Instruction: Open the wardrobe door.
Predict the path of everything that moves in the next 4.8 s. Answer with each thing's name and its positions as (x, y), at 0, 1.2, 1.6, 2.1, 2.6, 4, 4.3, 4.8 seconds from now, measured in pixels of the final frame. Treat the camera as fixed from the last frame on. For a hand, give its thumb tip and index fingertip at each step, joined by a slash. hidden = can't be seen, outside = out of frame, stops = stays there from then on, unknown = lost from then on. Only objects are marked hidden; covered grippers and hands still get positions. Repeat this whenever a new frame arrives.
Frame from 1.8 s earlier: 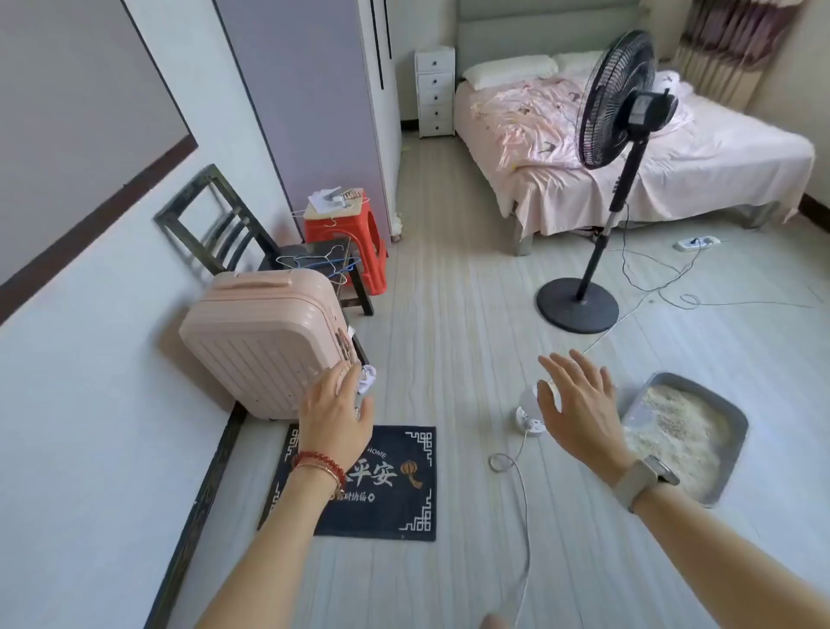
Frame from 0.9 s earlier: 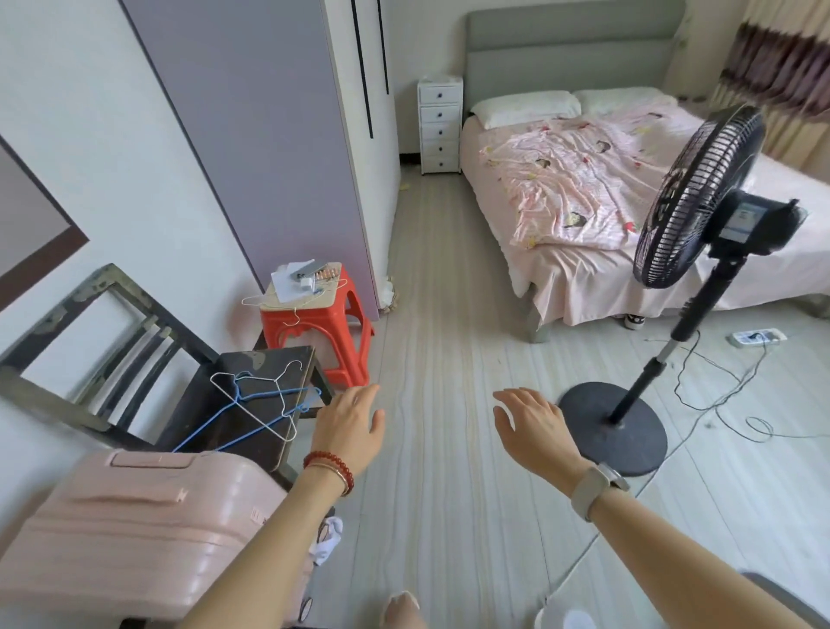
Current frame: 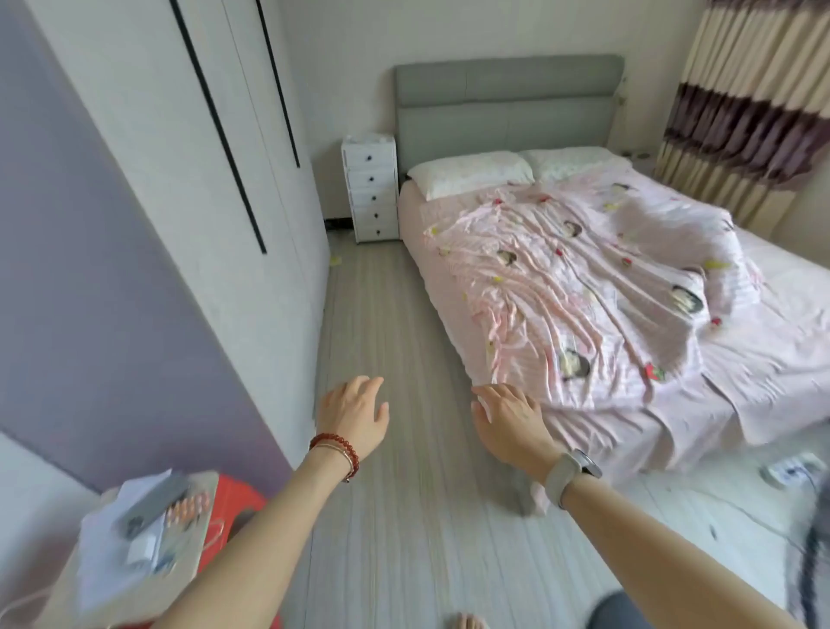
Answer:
left wardrobe door with black handle: (195, 220) (195, 220) (195, 220) (64, 116) (132, 94) (263, 120) stops
right wardrobe door, plain light wood: (263, 182) (263, 182) (263, 182) (263, 182) (263, 182) (263, 182) (263, 182) (200, 62)
left hand: (383, 399)/(380, 374) (288, 176)/(286, 171) (240, 99)/(237, 95) (206, 80)/(192, 73) (227, 86)/(236, 88) (347, 132)/(335, 125) (258, 138)/(249, 137) (212, 98)/(184, 78)
right hand: (481, 400)/(476, 398) (331, 176)/(325, 177) (256, 113)/(242, 108) (211, 99)/(198, 70) (255, 115)/(237, 100) (330, 167)/(326, 173) (274, 142)/(261, 142) (236, 126)/(212, 97)

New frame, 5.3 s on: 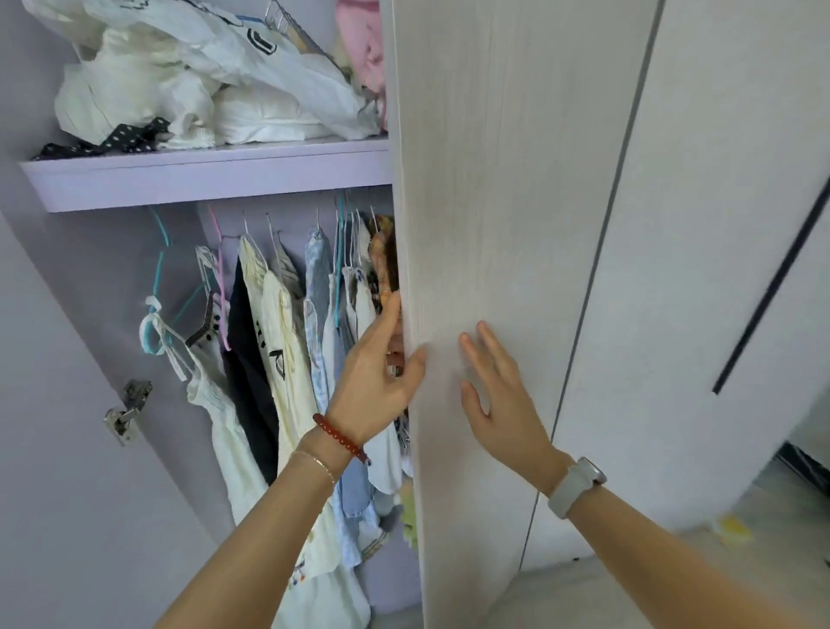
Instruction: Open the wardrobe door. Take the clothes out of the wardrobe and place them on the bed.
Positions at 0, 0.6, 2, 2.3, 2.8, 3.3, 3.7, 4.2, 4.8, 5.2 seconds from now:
right wardrobe door, plain light wood: (499, 279) (669, 348) (626, 232) stops
grey buttoned sweater with lettering on purple hanger: hidden (508, 317) (508, 317) (508, 317) (502, 310) (489, 301) (496, 291) (503, 351) (558, 569) outside
left hand: (427, 347)/(405, 282) (708, 407)/(753, 343) (456, 294)/(468, 275) (480, 259)/(489, 240) (469, 267)/(471, 255) (466, 269)/(468, 256) (471, 267)/(472, 255) (518, 269)/(527, 256) (718, 589)/(709, 598) unknown
right hand: (460, 378)/(462, 332) (753, 452)/(709, 404) (541, 325)/(541, 308) (515, 275)/(514, 268) (503, 264)/(504, 260) (504, 237)/(506, 249) (516, 237)/(518, 248) (567, 323)/(569, 346) outside unknown

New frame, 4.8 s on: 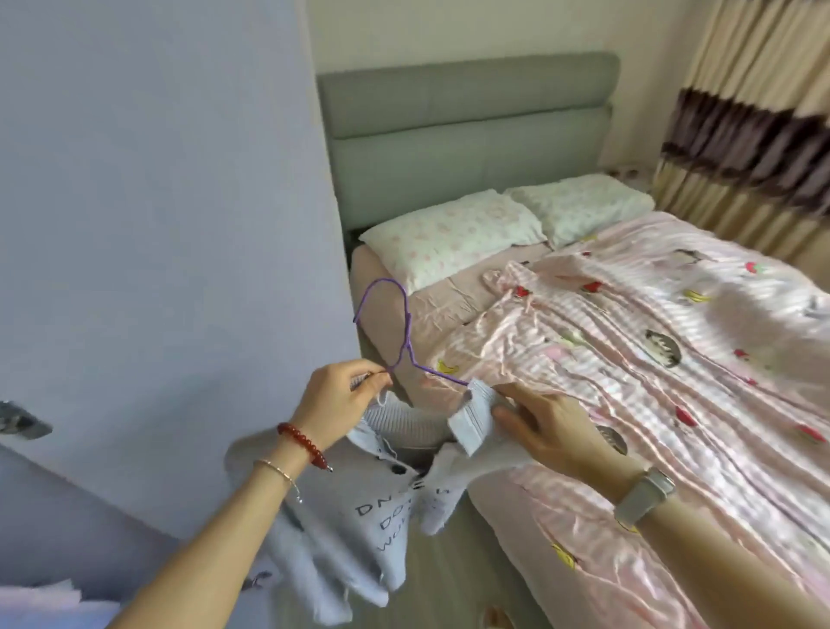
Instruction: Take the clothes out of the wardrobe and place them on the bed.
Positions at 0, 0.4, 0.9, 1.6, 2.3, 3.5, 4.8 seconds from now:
grey buttoned sweater with lettering on purple hanger: (383, 506) (653, 532) outside outside outside stops
grey T-shirt with small animal print on hanger: hidden hidden hidden hidden hidden outside (167, 485)
left hand: (384, 377)/(388, 385) (659, 389)/(655, 391) outside outside (542, 340)/(541, 328) outside (39, 426)/(16, 397)
right hand: (495, 404)/(490, 390) (790, 449)/(790, 472) outside outside (623, 335)/(609, 321) outside (241, 394)/(251, 412)

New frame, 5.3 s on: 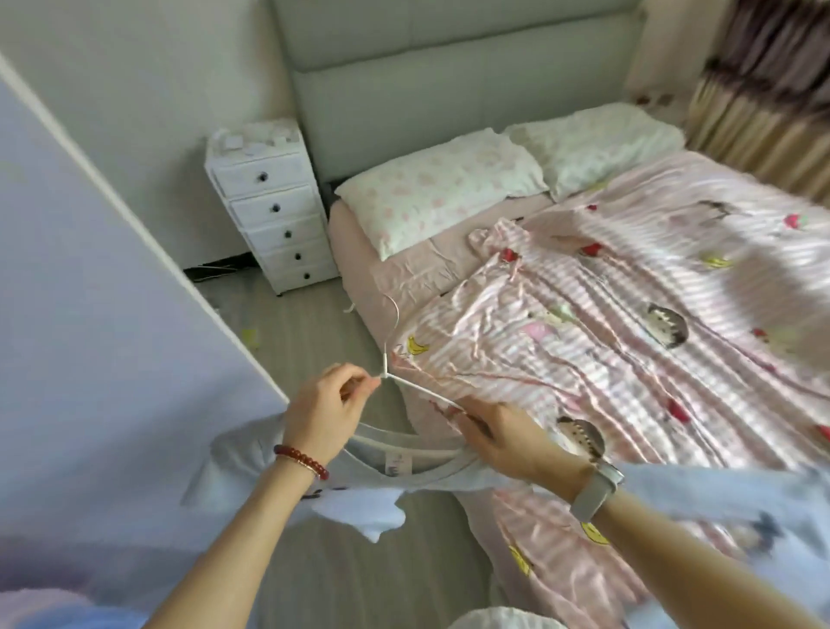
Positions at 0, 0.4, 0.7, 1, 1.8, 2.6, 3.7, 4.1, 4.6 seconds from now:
grey T-shirt with small animal print on hanger: (363, 480) (576, 418) (654, 424) (641, 427) (626, 411) stops
left hand: (376, 377)/(367, 387) (607, 308)/(603, 293) (655, 376)/(656, 343) (643, 430)/(644, 400) (506, 378)/(507, 359) outside outside outside outside
right hand: (458, 411)/(450, 411) (676, 356)/(663, 358) (774, 370)/(759, 367) (772, 382)/(762, 380) (586, 359)/(590, 342) outside outside outside outside

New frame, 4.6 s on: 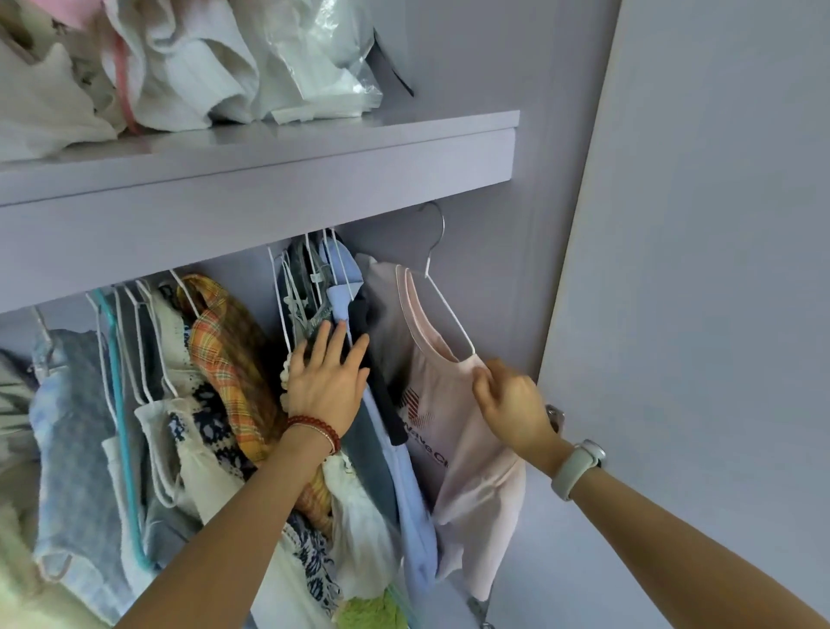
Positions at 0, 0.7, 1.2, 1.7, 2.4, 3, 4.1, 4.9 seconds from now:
pink Waiting Wave T-shirt on hanger: (460, 447) outside outside hidden hidden hidden hidden hidden
black polo shirt on hanger: (384, 396) (384, 396) (384, 396) (384, 396) (384, 396) (384, 396) (384, 396) (403, 358)
left hand: (362, 365)/(359, 335) outside unknown
right hand: (479, 369)/(482, 380) outside unknown

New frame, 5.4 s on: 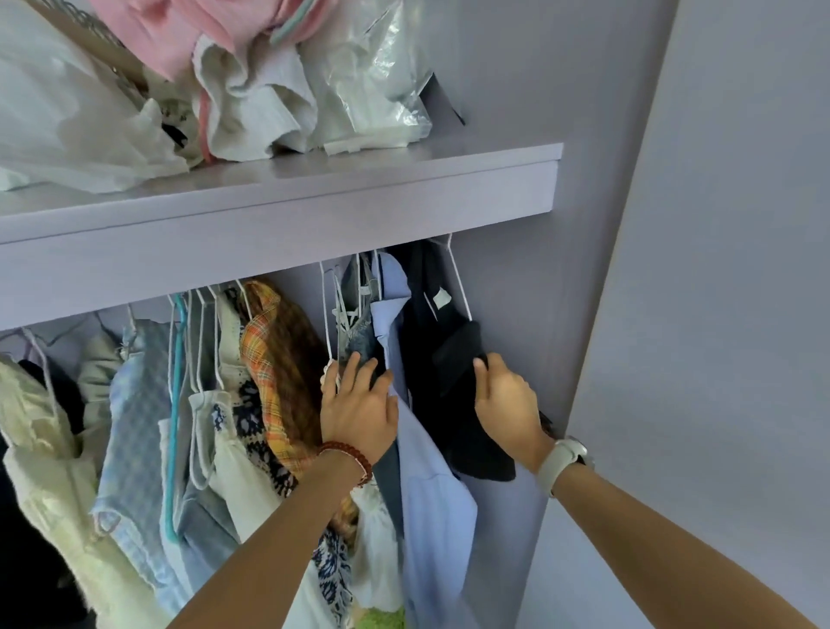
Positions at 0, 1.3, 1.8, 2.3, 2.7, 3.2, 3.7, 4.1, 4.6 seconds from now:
light blue collared shirt on hanger: (434, 499) (434, 499) (434, 499) (434, 499) (434, 499) (434, 499) (434, 499) (462, 487) (452, 468)

